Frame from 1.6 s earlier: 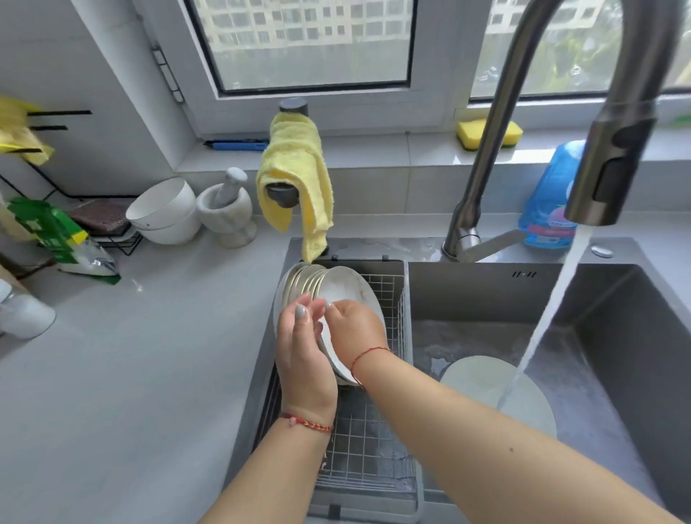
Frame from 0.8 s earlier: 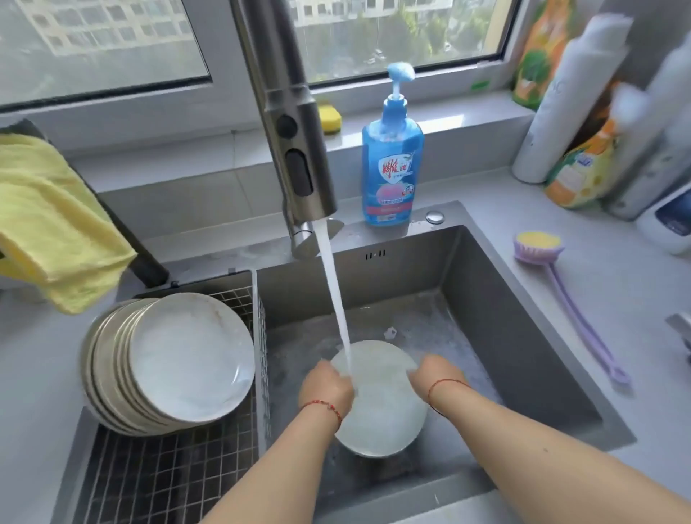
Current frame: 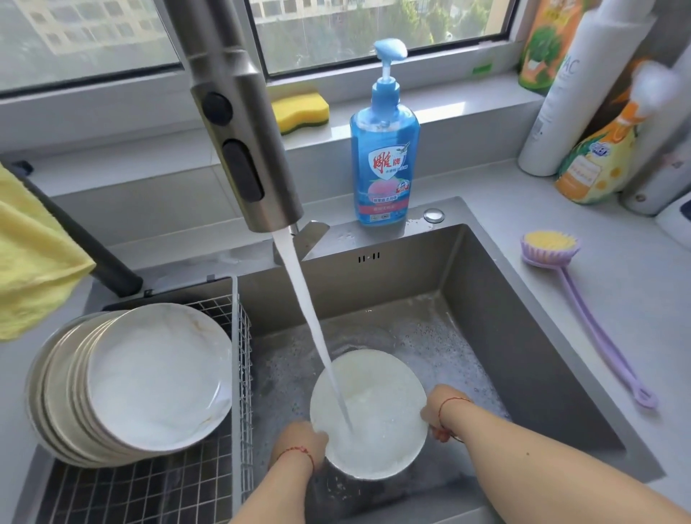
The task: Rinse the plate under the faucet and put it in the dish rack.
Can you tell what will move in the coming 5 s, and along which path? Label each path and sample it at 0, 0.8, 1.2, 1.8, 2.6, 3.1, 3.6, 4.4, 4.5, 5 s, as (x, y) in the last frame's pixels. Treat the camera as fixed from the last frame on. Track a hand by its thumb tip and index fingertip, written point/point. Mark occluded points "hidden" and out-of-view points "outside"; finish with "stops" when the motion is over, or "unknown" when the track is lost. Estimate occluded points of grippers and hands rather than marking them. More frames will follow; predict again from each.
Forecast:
white gold-rimmed plate: (369, 414) (385, 412) (362, 392) (370, 404) (370, 405) (367, 393) (360, 394) (371, 416) (364, 411) (330, 378)
left hand: (318, 432)/(319, 445) (345, 476)/(358, 440) (330, 421)/(324, 388) (311, 393)/(328, 391) (302, 392)/(330, 391) (301, 381)/(323, 380) (306, 379)/(319, 382) (301, 331)/(330, 355) (289, 334)/(327, 352) (285, 385)/(320, 399)
right hand: (439, 425)/(434, 431) (458, 392)/(455, 414) (391, 409)/(393, 401) (352, 387)/(342, 352) (330, 383)/(322, 347) (323, 448)/(310, 407) (376, 417)/(372, 397) (351, 403)/(364, 435) (343, 394)/(359, 415) (337, 332)/(333, 337)

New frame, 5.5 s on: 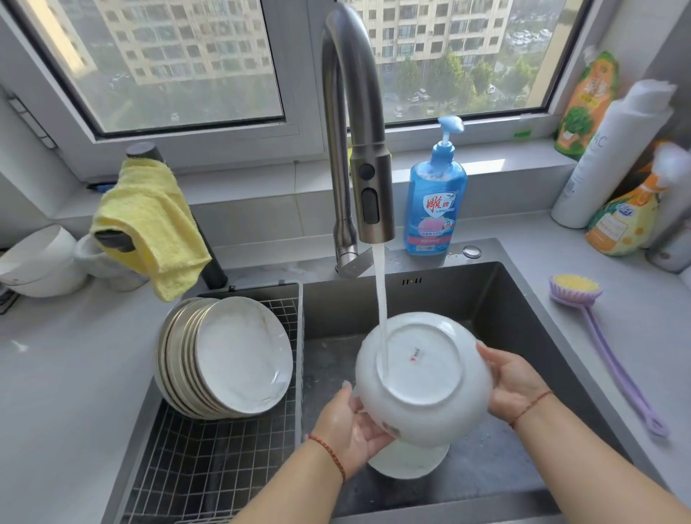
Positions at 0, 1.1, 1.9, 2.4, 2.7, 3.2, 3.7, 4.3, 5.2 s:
white gold-rimmed plate: (422, 377) (396, 398) (379, 386) (385, 398) (360, 392) (362, 393) (340, 369) (241, 350) (241, 351)
left hand: (351, 381)/(382, 397) (337, 356)/(351, 355) (333, 350)/(330, 334) (337, 352)/(340, 340) (321, 347)/(315, 336) (324, 316)/(336, 336) (256, 331)/(281, 334) (152, 347)/(183, 328) (118, 361)/(159, 338)
right hand: (465, 343)/(451, 339) (352, 410)/(329, 407) (378, 435)/(352, 414) (376, 384)/(372, 360) (382, 433)/(381, 440) (363, 400)/(387, 433) (332, 358)/(346, 394) (231, 325)/(244, 353) (202, 334)/(209, 357)

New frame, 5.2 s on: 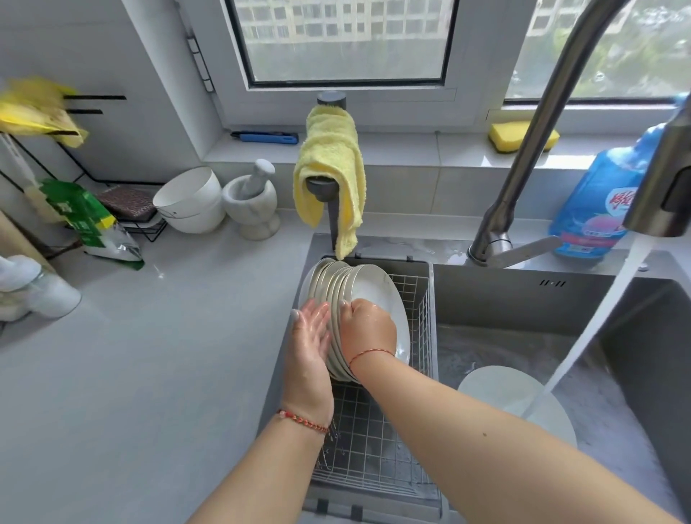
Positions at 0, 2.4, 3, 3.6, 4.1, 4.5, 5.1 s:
white gold-rimmed plate: (516, 413) (523, 428) (553, 422) (586, 407) (577, 393) (600, 417) (591, 414)
left hand: (292, 308)/(317, 293) (463, 436)/(453, 438) (499, 442)/(499, 425) (531, 443)/(519, 392) (505, 377)/(505, 375) (516, 388)/(521, 386) (508, 381)/(517, 390)
right hand: (347, 296)/(351, 320) (590, 468)/(587, 475) (607, 443)/(599, 448) (662, 422)/(652, 420) (555, 441)/(514, 416) (532, 389)/(513, 361) (524, 426)/(487, 393)

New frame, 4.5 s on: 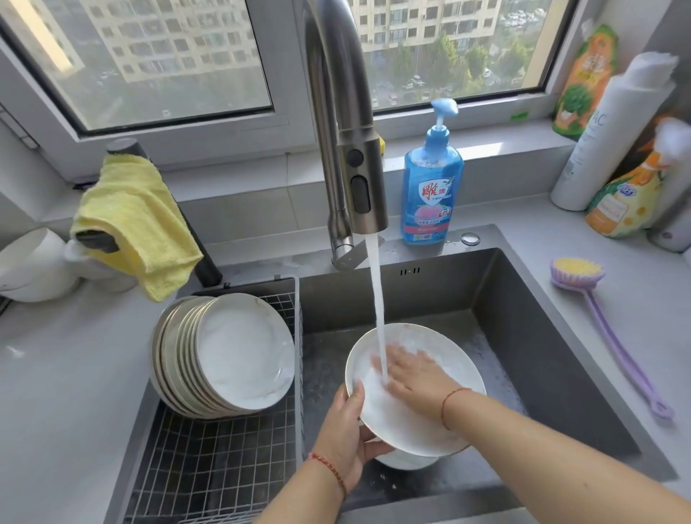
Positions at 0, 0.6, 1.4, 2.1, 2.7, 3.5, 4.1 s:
white gold-rimmed plate: (415, 389) (407, 388) (392, 386) (392, 386) (412, 398) (382, 378) (417, 366)
left hand: (363, 380)/(373, 376) (353, 376)/(370, 380) (341, 375)/(359, 378) (346, 370)/(358, 381) (376, 347)/(388, 359) (331, 362)/(364, 376) (349, 363)/(371, 372)
right hand: (384, 376)/(373, 352) (363, 415)/(337, 392) (366, 432)/(351, 406) (416, 412)/(412, 406) (417, 399)/(449, 410) (373, 335)/(379, 338) (446, 323)/(435, 328)

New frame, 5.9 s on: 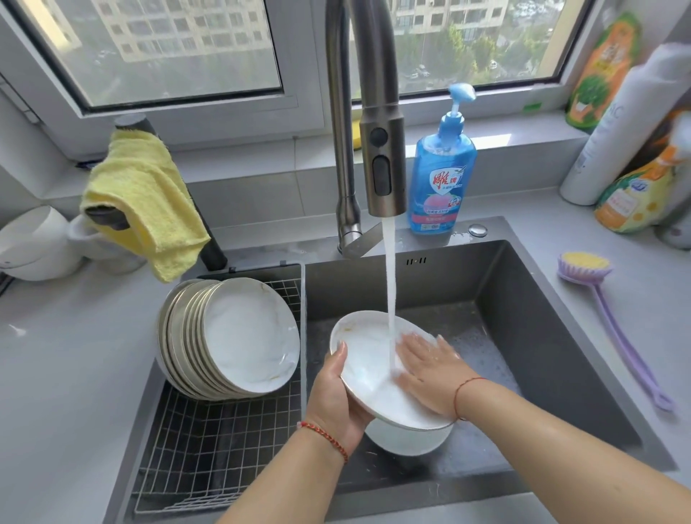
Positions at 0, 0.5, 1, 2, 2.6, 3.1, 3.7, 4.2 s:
white gold-rimmed plate: (394, 371) (395, 372) (389, 370) (392, 362) (412, 336) (404, 360) (403, 370) (434, 367)
left hand: (346, 341)/(374, 341) (333, 339)/(362, 349) (335, 342)/(361, 339) (346, 322)/(364, 329) (369, 339)/(391, 325) (363, 325)/(375, 331) (367, 352)/(379, 361) (372, 339)/(411, 350)
right hand: (398, 367)/(396, 337) outside (366, 291)/(359, 268) (399, 415)/(389, 406) (425, 426)/(418, 404) (421, 417)/(412, 411) (407, 416)/(418, 429) (384, 368)/(362, 336)

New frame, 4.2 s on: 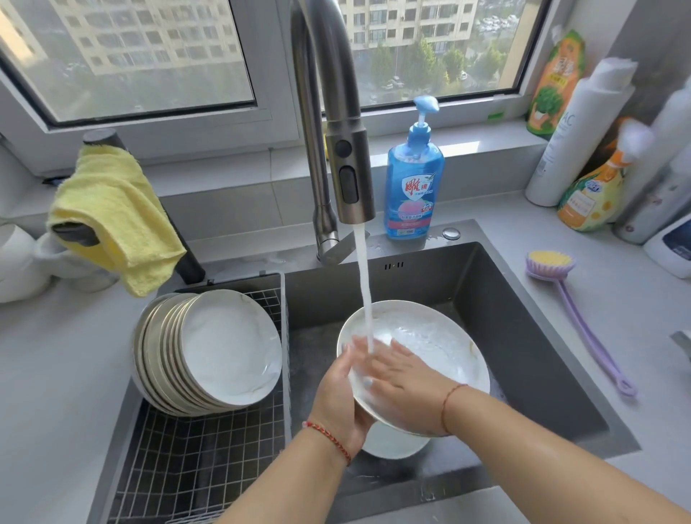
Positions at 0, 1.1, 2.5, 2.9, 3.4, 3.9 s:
white gold-rimmed plate: (412, 367) (364, 394) (261, 332) (245, 336) stops
left hand: (351, 343)/(390, 353) (307, 333)/(328, 350) (177, 313)/(212, 297) (158, 343)/(182, 332) (150, 352)/(173, 350) (157, 361)/(188, 359)
right hand: (364, 372)/(342, 341) (357, 378)/(389, 400) (226, 307)/(230, 343) (206, 326)/(217, 352) (182, 332)/(193, 355) (200, 346)/(199, 369)

